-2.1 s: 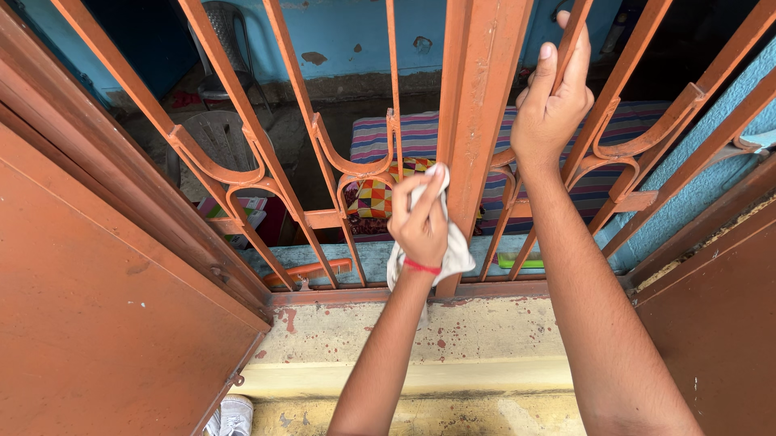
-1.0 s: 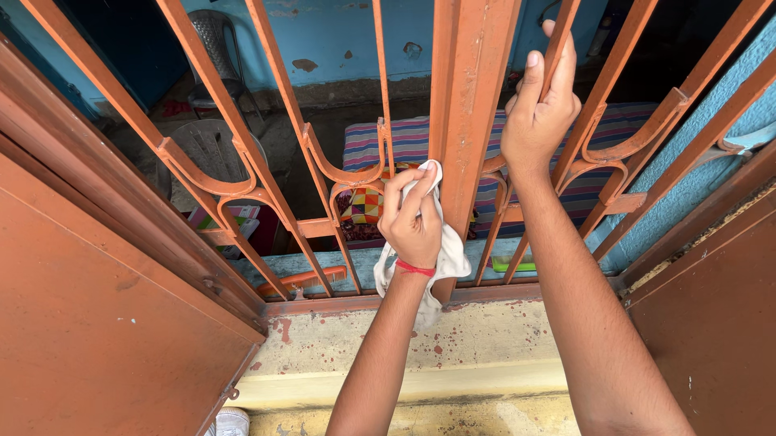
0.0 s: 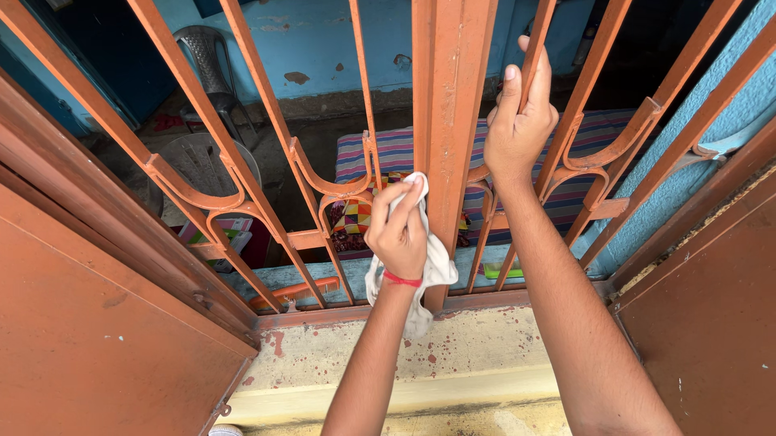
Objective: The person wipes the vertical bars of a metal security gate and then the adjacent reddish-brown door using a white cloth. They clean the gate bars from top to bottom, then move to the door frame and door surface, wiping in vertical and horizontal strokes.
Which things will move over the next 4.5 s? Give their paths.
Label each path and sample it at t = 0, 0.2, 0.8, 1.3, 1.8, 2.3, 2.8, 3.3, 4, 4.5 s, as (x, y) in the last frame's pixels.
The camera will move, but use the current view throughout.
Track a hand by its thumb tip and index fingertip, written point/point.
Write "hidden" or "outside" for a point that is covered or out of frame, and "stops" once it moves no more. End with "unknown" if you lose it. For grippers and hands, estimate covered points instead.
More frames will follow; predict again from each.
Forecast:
white cloth: (432, 259) (429, 269) (423, 260) (422, 301) (424, 257) (424, 309) (428, 294) (430, 292) (438, 254) (435, 302)
left hand: (412, 199)/(419, 185) (412, 210)/(420, 198) (410, 199)/(419, 186) (411, 264)/(422, 258) (409, 196)/(418, 181) (413, 272)/(419, 264) (412, 247)/(417, 236) (409, 245)/(419, 231) (409, 169)/(411, 148) (413, 258)/(418, 241)

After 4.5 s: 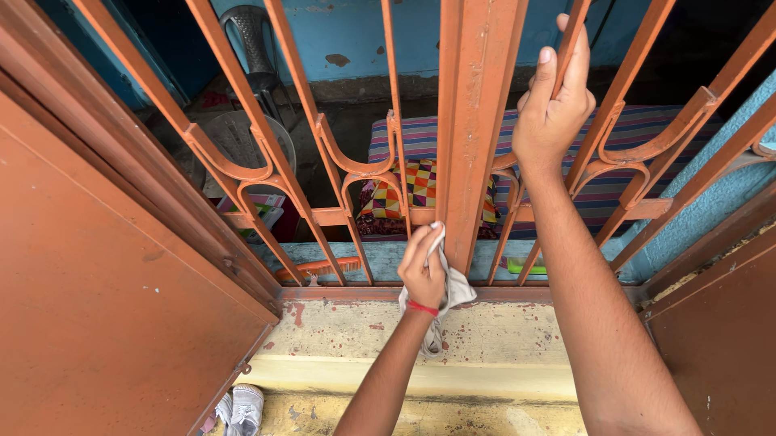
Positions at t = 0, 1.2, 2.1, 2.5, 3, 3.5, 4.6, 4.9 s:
white cloth: (450, 286) (442, 304) (449, 280) (454, 288) (464, 247) (455, 312) (461, 309) (465, 262)
left hand: (432, 241)/(438, 225) (432, 267)/(435, 255) (428, 241)/(442, 226) (432, 243)/(439, 227) (435, 184)/(443, 162) (433, 272)/(440, 255) (435, 267)/(442, 248) (439, 199)/(444, 176)
right hand: (549, 55)/(568, 17) (553, 53)/(570, 22) (552, 54)/(570, 23) (553, 56)/(569, 26) (556, 56)/(574, 25) (554, 52)/(571, 21) (559, 55)/(580, 23) (559, 54)/(586, 23)

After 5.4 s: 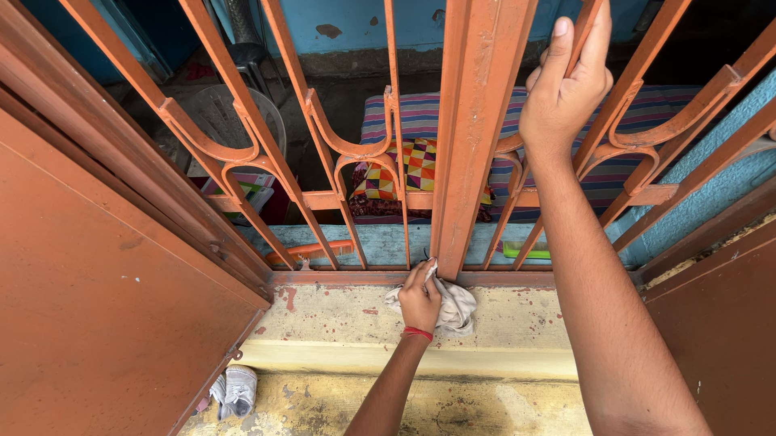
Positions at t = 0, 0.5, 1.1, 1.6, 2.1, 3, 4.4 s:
white cloth: (447, 304) (453, 241) (445, 309) (469, 217) (435, 282) (465, 335) (477, 193)
left hand: (426, 274)/(432, 258) (438, 165)/(440, 142) (430, 275)/(433, 260) (444, 114)/(446, 86) (431, 212)/(431, 194) (455, 319)/(459, 307) (319, 95)/(314, 87)
right hand: (563, 28)/outside (562, 29)/outside (557, 32)/outside (559, 31)/outside (535, 88)/(577, 48) (473, 306)/(474, 277) (493, 94)/(476, 88)

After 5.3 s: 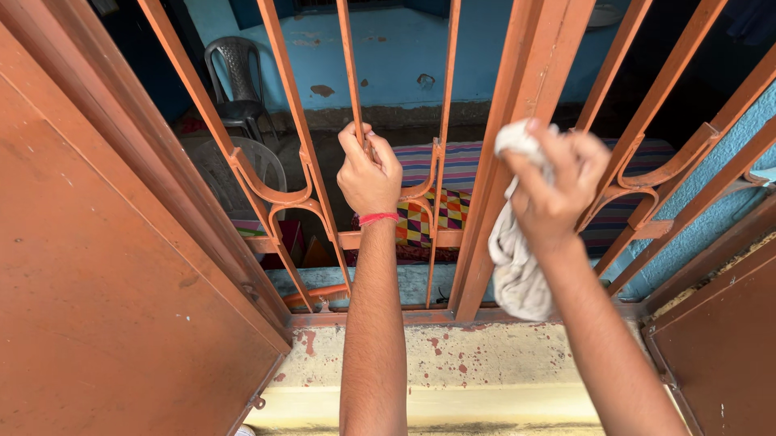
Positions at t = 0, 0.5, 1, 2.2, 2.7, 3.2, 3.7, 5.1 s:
white cloth: (513, 236) (510, 242) (500, 264) (510, 284) (519, 218) (513, 260) (506, 258) (519, 233)
right hand: (517, 150)/(507, 153) (513, 175)/(498, 177) (509, 205)/(497, 206) (496, 245)/(487, 244) (536, 151)/(519, 137) (509, 207)/(499, 206) (500, 196)/(498, 198) (510, 172)/(506, 177)

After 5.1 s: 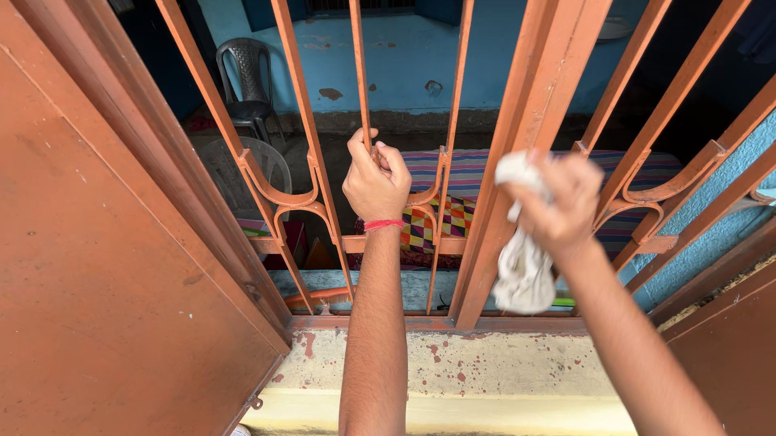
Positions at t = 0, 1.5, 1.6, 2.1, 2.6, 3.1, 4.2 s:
white cloth: (521, 242) (506, 282) (503, 294) (536, 214) (487, 324) (501, 297) (570, 351)
left hand: (378, 144)/(371, 129) (375, 145)/(369, 132) (375, 145)/(369, 132) (375, 141)/(369, 128) (380, 142)/(373, 128) (379, 140)/(373, 126) (414, 185)/(375, 175)
right hand: (514, 182)/(510, 186) (526, 235)/(515, 216) (521, 241)/(512, 224) (566, 142)/(553, 119) (504, 286)/(495, 271) (523, 250)/(514, 234) (625, 319)/(624, 304)

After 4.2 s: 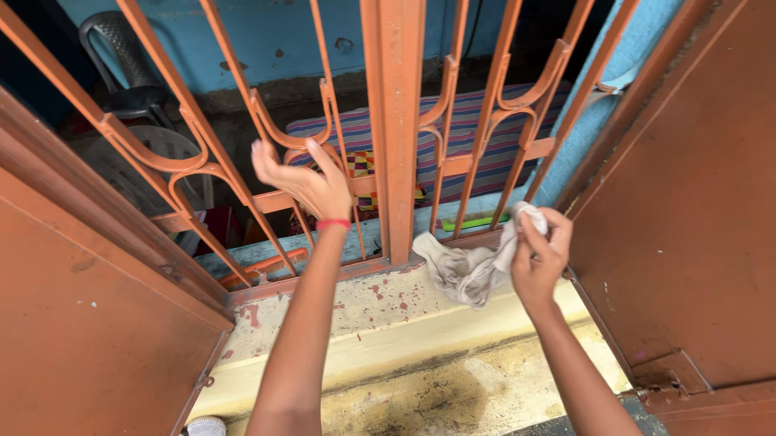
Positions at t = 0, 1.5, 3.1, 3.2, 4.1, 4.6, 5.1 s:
white cloth: (483, 266) outside (672, 236) (681, 222) (735, 142) (700, 189) (665, 241)
reddish-brown metal door panel: (685, 224) outside hidden hidden (502, 35) (485, 33) (488, 42)
left hand: (310, 141)/(263, 137) outside/(744, 358) unknown
right hand: (522, 228)/(519, 214) (738, 423)/(729, 392) (661, 218)/(671, 193) (669, 195)/(682, 171) (692, 61)/(722, 23) (635, 109)/(648, 92) (589, 192)/(591, 193)

